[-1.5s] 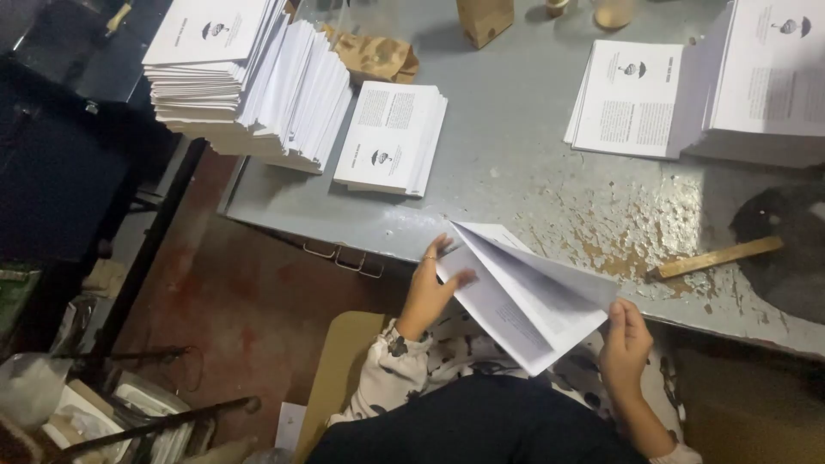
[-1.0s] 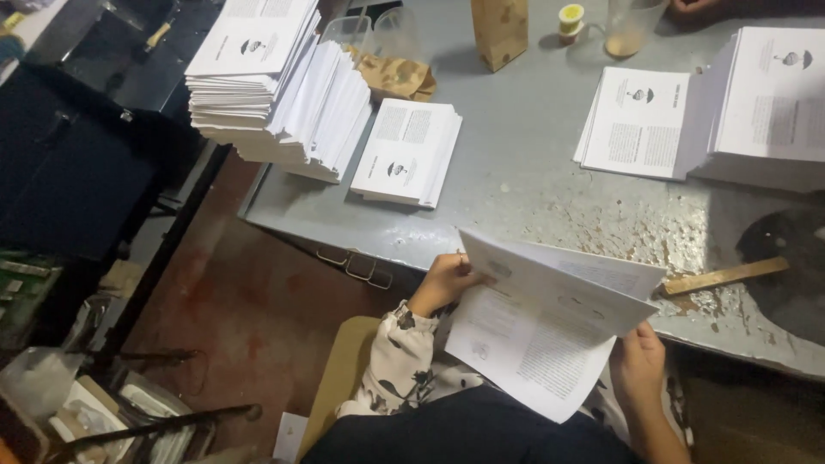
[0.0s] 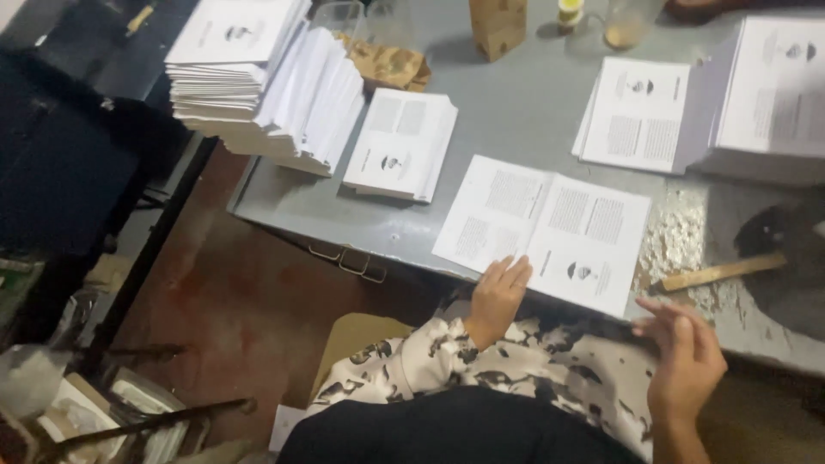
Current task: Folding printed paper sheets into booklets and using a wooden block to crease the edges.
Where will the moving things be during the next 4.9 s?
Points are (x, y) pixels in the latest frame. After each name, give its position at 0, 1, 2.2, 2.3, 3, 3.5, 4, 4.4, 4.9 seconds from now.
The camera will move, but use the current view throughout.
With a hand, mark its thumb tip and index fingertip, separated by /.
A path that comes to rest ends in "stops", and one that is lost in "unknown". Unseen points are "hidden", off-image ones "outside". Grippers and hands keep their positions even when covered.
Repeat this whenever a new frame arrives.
printed paper sheet with umbrella picture: (541, 235) (541, 229) (538, 234) (531, 242) (584, 246) (539, 244) (530, 256) (526, 258) (521, 263)
left hand: (521, 279)/(530, 269) (530, 280)/(530, 276) (509, 280)/(512, 274) (496, 268)/(496, 263) (577, 264)/(579, 232) (566, 271)/(572, 249) (534, 282)/(526, 272) (486, 289)/(475, 279) (498, 268)/(491, 252)
right hand: (678, 319)/(662, 307) (535, 216)/(534, 203) (712, 326)/(763, 303) (670, 326)/(744, 296) (603, 295)/(611, 295) (576, 286)/(580, 260) (560, 291)/(555, 269) stops

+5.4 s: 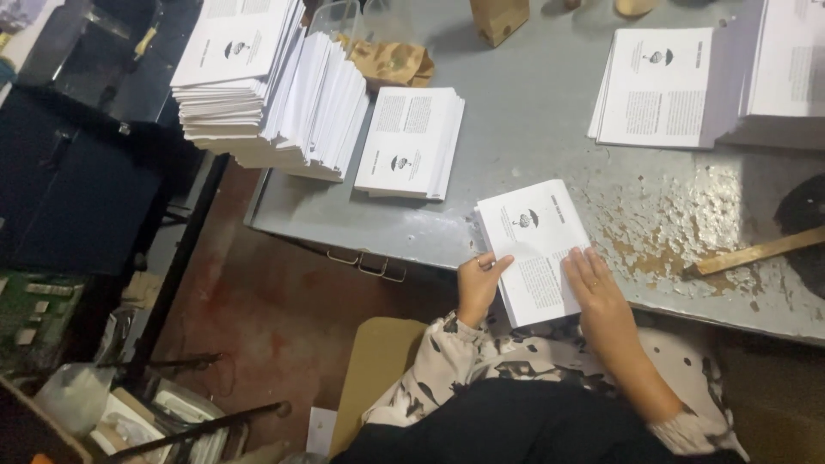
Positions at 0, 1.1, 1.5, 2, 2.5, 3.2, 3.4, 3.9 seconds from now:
printed paper sheet with umbrella picture: (535, 253) (555, 283) (551, 290) (540, 294) (544, 294) (546, 290) (546, 288) (551, 285)
left hand: (514, 256)/(506, 251) (507, 290)/(504, 294) (508, 294)/(505, 298) (504, 298)/(502, 306) (508, 293)/(505, 293) (504, 291)/(505, 293) (505, 293)/(506, 287) (506, 289)/(498, 296)
right hand: (581, 286)/(564, 261) (629, 319)/(644, 294) (632, 323)/(637, 316) (625, 340)/(629, 324) (627, 336)/(628, 323) (635, 324)/(640, 310) (636, 321)/(640, 308) (632, 317)/(633, 303)

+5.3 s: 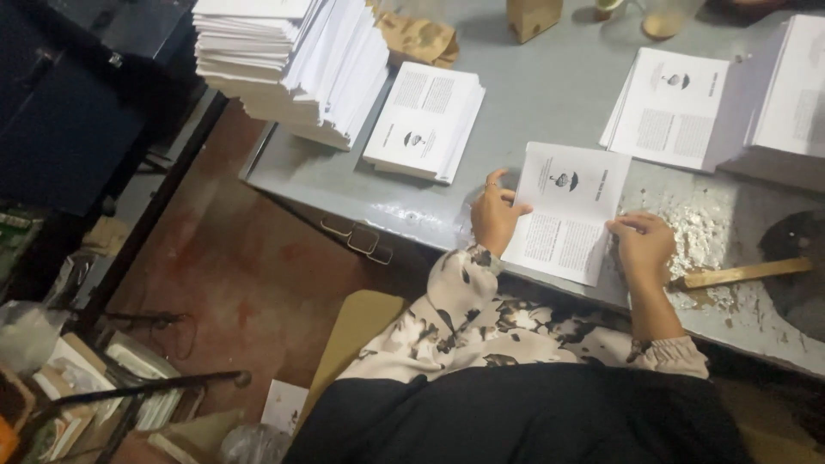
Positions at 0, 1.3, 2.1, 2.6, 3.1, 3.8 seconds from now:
wooden block: (745, 273) (745, 273) (748, 284) (658, 231) (648, 288) (663, 218)
left hand: (531, 210)/(507, 172) (566, 247)/(602, 209) (571, 245)/(591, 250) (566, 242)/(601, 210) (600, 245)/(607, 219) (599, 255)/(599, 208)
right hand: (608, 223)/(611, 224) (610, 227)/(615, 224) (701, 316)/(693, 272) (628, 223)/(630, 213) (605, 292)/(609, 292) (639, 202)/(630, 204)

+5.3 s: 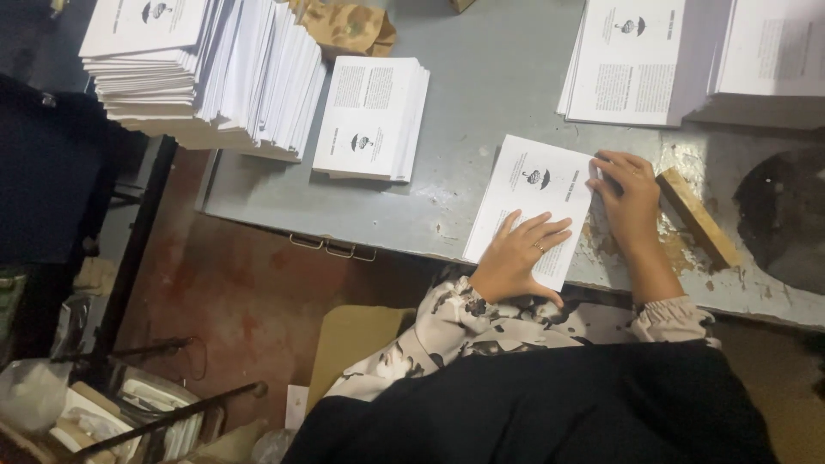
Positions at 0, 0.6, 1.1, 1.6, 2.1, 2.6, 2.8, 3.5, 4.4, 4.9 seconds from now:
printed paper sheet with umbrella picture: (531, 210) (533, 213) (533, 213) (533, 211) (536, 206) (532, 207) (532, 208) (518, 196) (522, 196) (554, 198)
wooden block: (699, 218) (699, 218) (699, 218) (678, 221) (644, 195) (636, 202) (657, 165) (629, 274) (721, 250) (714, 249)
left hand: (563, 312)/(573, 233) (570, 256)/(571, 237) (580, 249)/(572, 227) (570, 238)/(577, 220) (573, 240)/(574, 221) (572, 236)/(568, 224) (562, 231)/(566, 232) (572, 223)/(569, 186) (496, 246)/(496, 244) (491, 257)/(509, 300)
right hand: (589, 180)/(593, 162) (579, 187)/(585, 165) (582, 188)/(587, 165) (640, 196)/(634, 189) (603, 179)/(602, 169) (605, 193)/(588, 179) (622, 144)/(616, 136) (599, 265)/(596, 273) (704, 241)/(713, 224) (716, 265)/(715, 229)

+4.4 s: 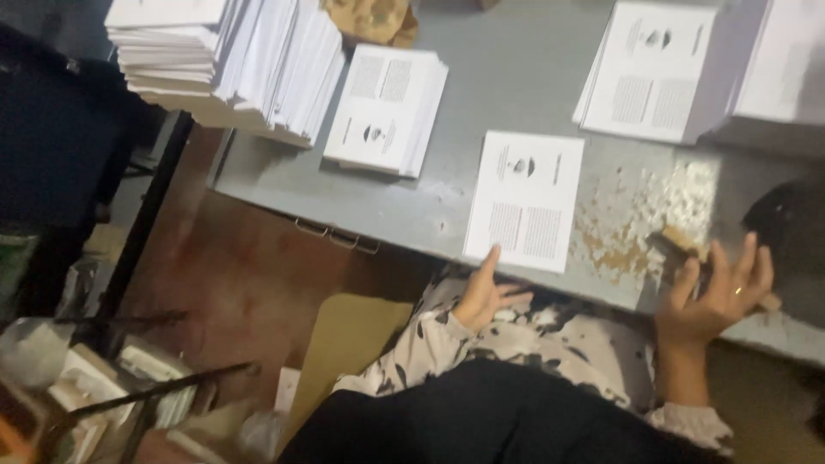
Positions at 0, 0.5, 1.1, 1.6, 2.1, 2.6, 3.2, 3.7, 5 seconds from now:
printed paper sheet with umbrella picture: (525, 200) (553, 204) (637, 77) (624, 79) stops
printed paper sheet with umbrella picture: (380, 108) (380, 108) (380, 108) (381, 110) (387, 109) (531, 257) (518, 290) (527, 270) (519, 197)
wooden block: (715, 268) (712, 266) (699, 267) (670, 259) (670, 254) (694, 277) stops
left hand: (495, 248)/(496, 246) (488, 257)/(503, 301) (617, 112)/(626, 156) (366, 136)/(302, 133) (362, 143)/(357, 140) (434, 254)/(433, 244) (460, 249)/(462, 235) (464, 243)/(467, 234) (490, 248)/(498, 232)
right hand: (700, 258)/(711, 243) (711, 284)/(713, 247) (671, 270)/(705, 258) (689, 275)/(693, 247) (698, 270)/(695, 246) (626, 283)/(623, 250) (556, 360)/(560, 276) (537, 343)/(512, 285) (752, 331)/(736, 304)

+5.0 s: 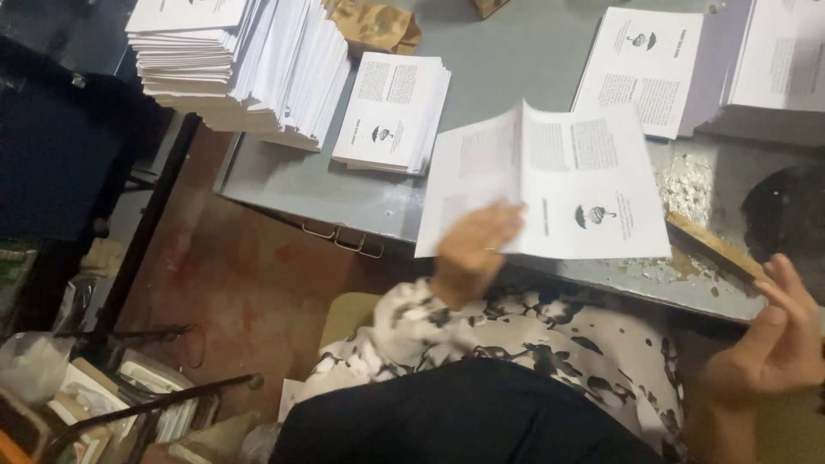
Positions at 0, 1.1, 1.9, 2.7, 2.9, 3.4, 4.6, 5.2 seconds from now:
printed paper sheet with umbrella picture: (539, 184) (548, 212) (545, 214) (604, 255) (586, 221) (581, 232) (525, 254) (540, 265)
left hand: (514, 232)/(522, 216) (532, 268)/(533, 262) (524, 259)/(540, 233) (500, 221)/(509, 210) (543, 172)/(541, 136) (579, 250)/(565, 204) (498, 255)/(490, 249) (493, 273)/(479, 294)
right hand: (780, 304)/(762, 280) (542, 206)/(535, 183) (572, 332)/(548, 303) (614, 298)/(639, 272) (636, 286)/(629, 319) (584, 279)/(620, 267) (571, 284)/(561, 265) (591, 305)/(619, 268)

